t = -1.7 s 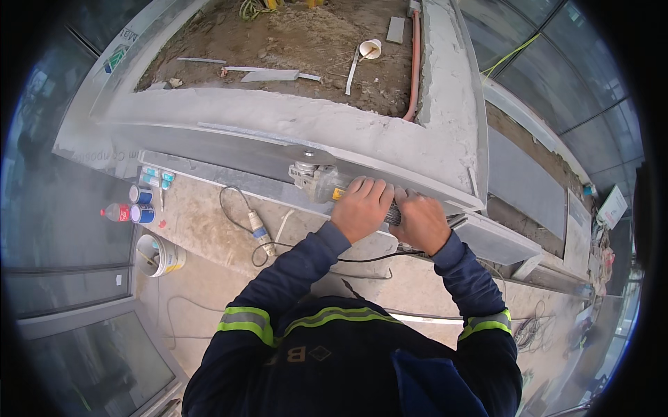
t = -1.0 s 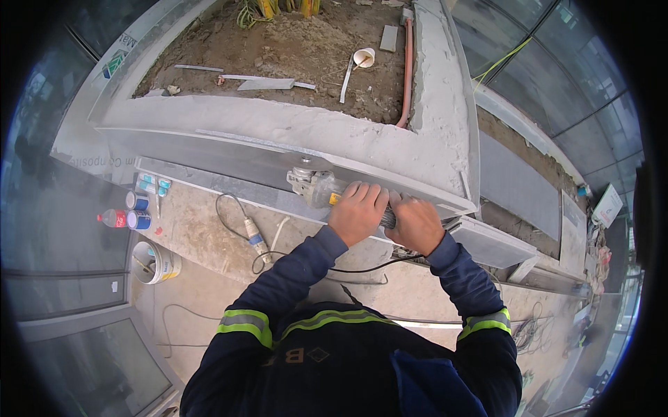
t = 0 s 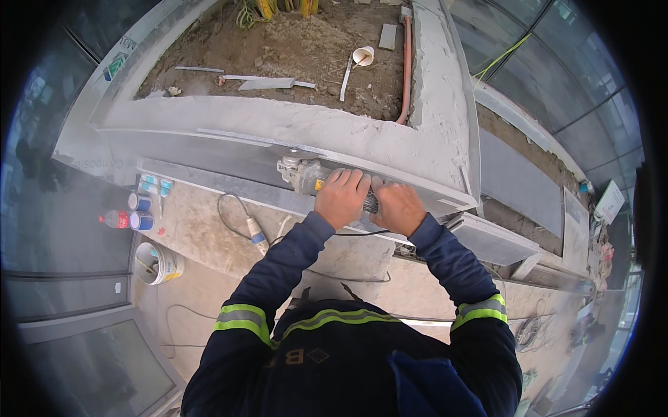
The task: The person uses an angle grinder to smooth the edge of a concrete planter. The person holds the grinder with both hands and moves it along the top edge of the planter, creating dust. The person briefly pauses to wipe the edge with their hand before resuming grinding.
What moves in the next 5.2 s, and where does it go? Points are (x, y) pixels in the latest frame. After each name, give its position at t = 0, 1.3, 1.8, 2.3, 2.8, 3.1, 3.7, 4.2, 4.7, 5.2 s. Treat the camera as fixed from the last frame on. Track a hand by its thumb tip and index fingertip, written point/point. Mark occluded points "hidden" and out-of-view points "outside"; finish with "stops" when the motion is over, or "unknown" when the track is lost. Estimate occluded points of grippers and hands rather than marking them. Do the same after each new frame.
gray corded angle grinder: (318, 180) (334, 180) (294, 176) (472, 224) (474, 339) (484, 357) (501, 321) (479, 297) (436, 287) (465, 271)
long thin gray stone strip: (259, 138) (259, 138) (259, 138) (259, 138) (280, 133) (276, 84) (307, 74) stops
left hand: (362, 196)/(365, 182) (374, 196)/(374, 185) (334, 219)/(341, 211) (278, 149)/(272, 130) (286, 145)/(281, 136) (280, 100)/(280, 85) (362, 299)/(363, 288) (452, 337)/(453, 313) (451, 317)/(452, 300) (481, 292)/(472, 269)
right hand: (377, 214)/(381, 192) (388, 216)/(390, 192) (329, 237)/(334, 216) (431, 287)/(437, 273) (411, 371)/(424, 360) (415, 382)/(428, 371) (453, 357)/(461, 347) (454, 342)/(459, 333) (433, 334)/(445, 312) (482, 308)/(473, 277)

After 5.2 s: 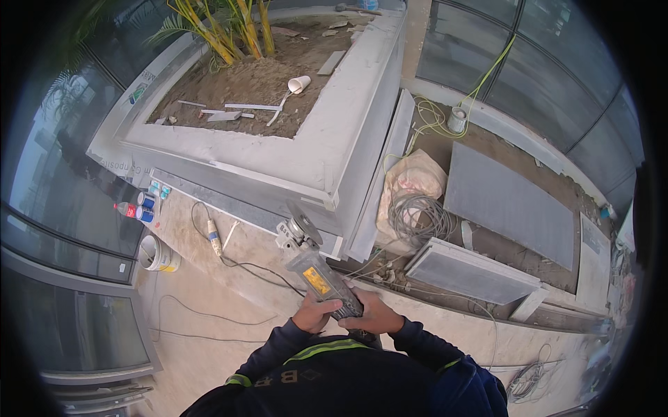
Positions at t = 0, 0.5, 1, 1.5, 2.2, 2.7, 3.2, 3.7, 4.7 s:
gray corded angle grinder: (318, 274) (314, 263) (265, 222) (209, 196) (207, 188) (213, 189) (217, 191) stops
left hand: (339, 304)/(341, 278) (336, 283)/(339, 260) (281, 236)/(290, 215) (215, 198)/(232, 191) (213, 188)/(227, 185) (219, 189)/(235, 188) (220, 187)/(238, 187) stops
right hand: (338, 322)/(337, 286) (345, 302)/(334, 266) (292, 257)/(290, 238) (229, 218)/(230, 200) (222, 206)/(224, 200) (229, 206)/(233, 196) (233, 203)/(237, 198) stops

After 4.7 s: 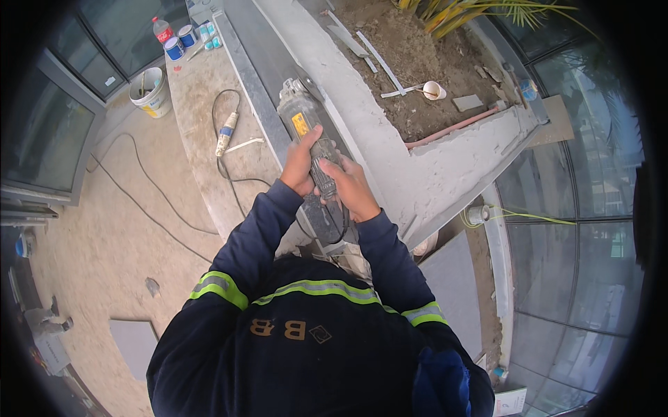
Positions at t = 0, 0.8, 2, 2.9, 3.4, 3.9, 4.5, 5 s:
gray corded angle grinder: (307, 124) (305, 118) (306, 131) (305, 115) (309, 130) (310, 140) (305, 127) (304, 117)
left hand: (316, 126)/(324, 137) (316, 123)/(323, 132) (315, 131)/(324, 140) (313, 118)/(322, 127) (319, 133)/(326, 141) (318, 141)/(328, 149) (314, 130)/(323, 140) (314, 121)/(322, 130)
right hand: (321, 160)/(316, 159) (319, 154)/(315, 154) (322, 167)/(317, 164) (318, 151)/(314, 151) (325, 167)/(320, 167) (325, 178)/(322, 172) (320, 166)/(318, 160) (316, 154)/(314, 149)

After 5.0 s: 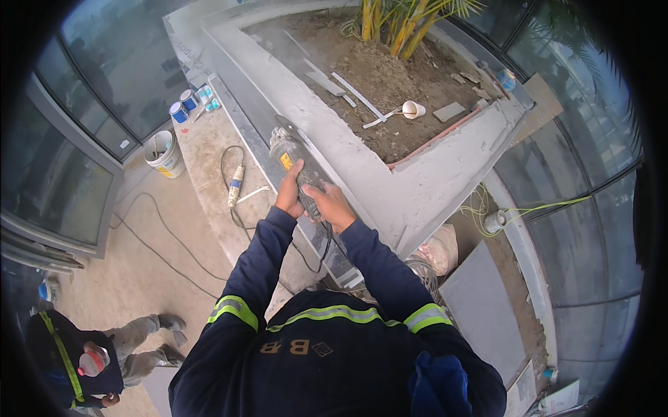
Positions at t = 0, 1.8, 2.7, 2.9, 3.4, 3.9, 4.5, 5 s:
gray corded angle grinder: (292, 160) (301, 181) (297, 166) (299, 175) (296, 166) (300, 176) (302, 183) (303, 184)
left hand: (301, 162)/(311, 169) (309, 182)/(320, 190) (305, 167)/(314, 174) (306, 176)/(316, 180) (304, 167)/(313, 172) (308, 177)/(318, 181) (309, 184)/(319, 190) (310, 186)/(320, 188)
right hand: (305, 188)/(306, 186) (318, 213)/(316, 209) (310, 194)/(310, 193) (313, 203)/(312, 203) (310, 194)/(309, 194) (316, 205)/(313, 203) (317, 215)/(317, 206) (318, 215)/(316, 211)

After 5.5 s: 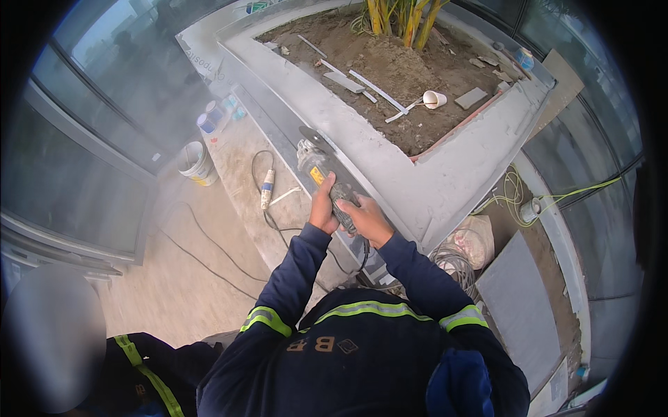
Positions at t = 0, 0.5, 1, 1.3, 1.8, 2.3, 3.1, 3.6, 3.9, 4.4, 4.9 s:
gray corded angle grinder: (324, 174) (323, 169) (329, 179) (328, 174) (321, 170) (330, 185) (326, 172) (321, 188) (317, 175) (327, 179) (334, 193)
left hand: (330, 173)/(341, 179) (330, 171)/(341, 177) (339, 180)/(348, 184) (337, 175)/(346, 180) (333, 171)/(344, 178) (339, 185)/(349, 190) (336, 174)/(345, 180) (320, 177)/(330, 182) (314, 169)/(323, 174) (334, 177)/(343, 181) (343, 194)/(353, 199)
right hand: (338, 203)/(338, 201) (338, 197)/(338, 200) (347, 207)/(347, 210) (345, 202)/(344, 206) (340, 197)/(340, 202) (349, 213)/(348, 215) (344, 200)/(343, 206) (331, 212)/(334, 213) (319, 202)/(329, 197) (340, 207)/(340, 206) (350, 224)/(349, 224)

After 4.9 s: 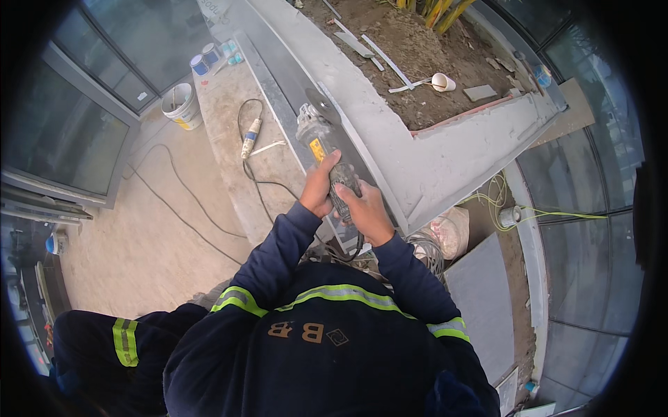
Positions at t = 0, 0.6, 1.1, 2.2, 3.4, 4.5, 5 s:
gray corded angle grinder: (325, 148) (313, 136) (321, 131) (328, 148) (331, 158) (324, 138) (325, 139)
left hand: (335, 151)/(343, 159) (326, 138)/(338, 149) (330, 134)/(338, 142) (339, 151)/(346, 159) (342, 159)/(348, 165) (335, 142)/(343, 148) (335, 142)/(344, 148)
right hand: (337, 183)/(335, 184) (327, 170)/(328, 170) (332, 165)/(331, 167) (341, 184)/(339, 184) (344, 194)/(342, 193) (336, 174)/(335, 177) (338, 173)/(336, 177)

